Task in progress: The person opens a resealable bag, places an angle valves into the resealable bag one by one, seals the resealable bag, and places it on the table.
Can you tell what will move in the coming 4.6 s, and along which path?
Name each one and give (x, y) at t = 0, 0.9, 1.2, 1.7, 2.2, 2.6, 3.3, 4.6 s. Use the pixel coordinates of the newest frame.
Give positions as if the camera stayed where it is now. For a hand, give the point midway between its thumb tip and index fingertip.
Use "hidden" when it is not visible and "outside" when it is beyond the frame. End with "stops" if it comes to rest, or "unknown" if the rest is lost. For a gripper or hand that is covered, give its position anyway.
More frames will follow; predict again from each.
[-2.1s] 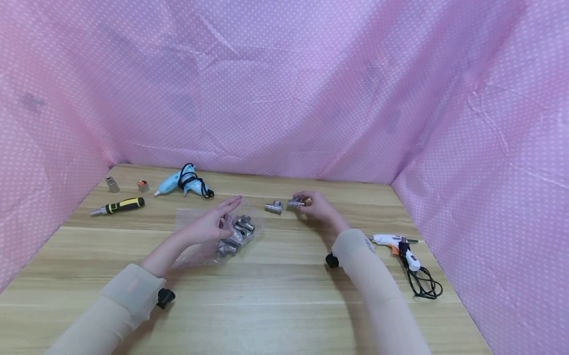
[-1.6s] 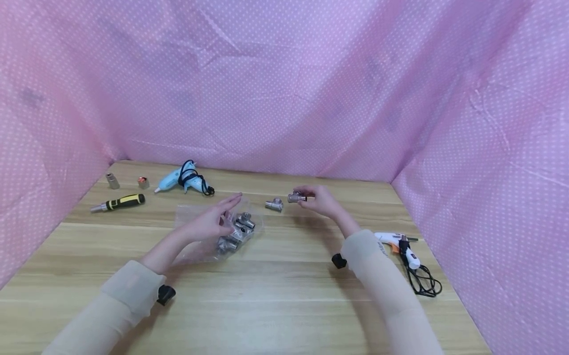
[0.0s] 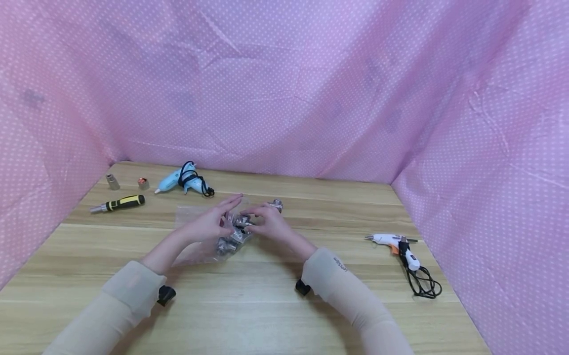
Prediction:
silver angle valve: (276, 205) (276, 205) (276, 205) (274, 206) (274, 205) (282, 204) (277, 207) (246, 217)
right hand: (240, 222) (272, 206) (274, 205) (272, 207) (273, 206) (280, 204) (277, 207) (236, 219)

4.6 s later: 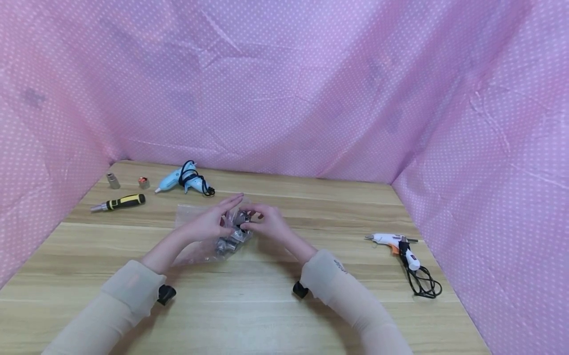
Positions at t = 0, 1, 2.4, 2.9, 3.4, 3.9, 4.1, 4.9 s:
clear resealable plastic bag: (220, 235) (218, 235) (226, 237) (246, 225) (270, 204) (279, 217) (287, 216) (294, 209)
left hand: (235, 215) (234, 213) (245, 204) (234, 176) (223, 167) (245, 184) (253, 190) (259, 180)
right hand: (236, 219) (240, 243) (257, 238) (277, 211) (311, 179) (316, 188) (322, 185) (334, 178)

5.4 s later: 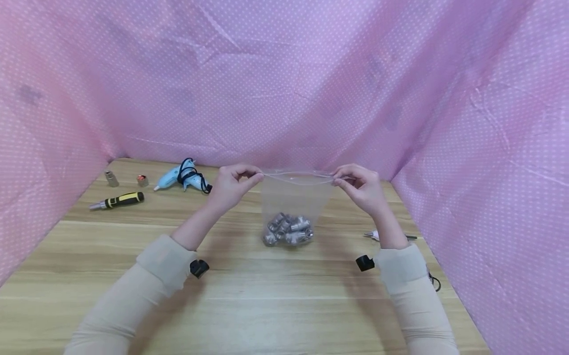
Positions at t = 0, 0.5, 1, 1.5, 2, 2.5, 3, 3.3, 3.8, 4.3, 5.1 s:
clear resealable plastic bag: (293, 206) (289, 212) (288, 212) (289, 212) (286, 214) (280, 215) (280, 216) (276, 216) stops
left hand: (260, 176) (269, 181) (267, 184) (266, 186) (264, 183) (258, 181) (264, 187) (257, 185) (249, 182) (243, 180) (253, 213)
right hand: (335, 180) (280, 177) (274, 184) (273, 186) (278, 186) (283, 188) (282, 190) (290, 189) (306, 188) (314, 188) (319, 187)

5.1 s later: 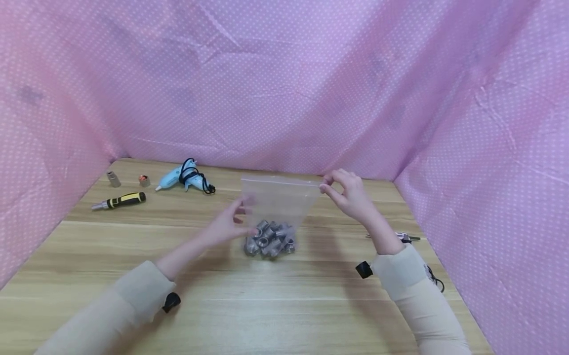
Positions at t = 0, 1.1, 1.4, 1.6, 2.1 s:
left hand: (254, 213) (259, 235) (249, 238) stops
right hand: (321, 188) (326, 185) (315, 187) (309, 188) (300, 190)

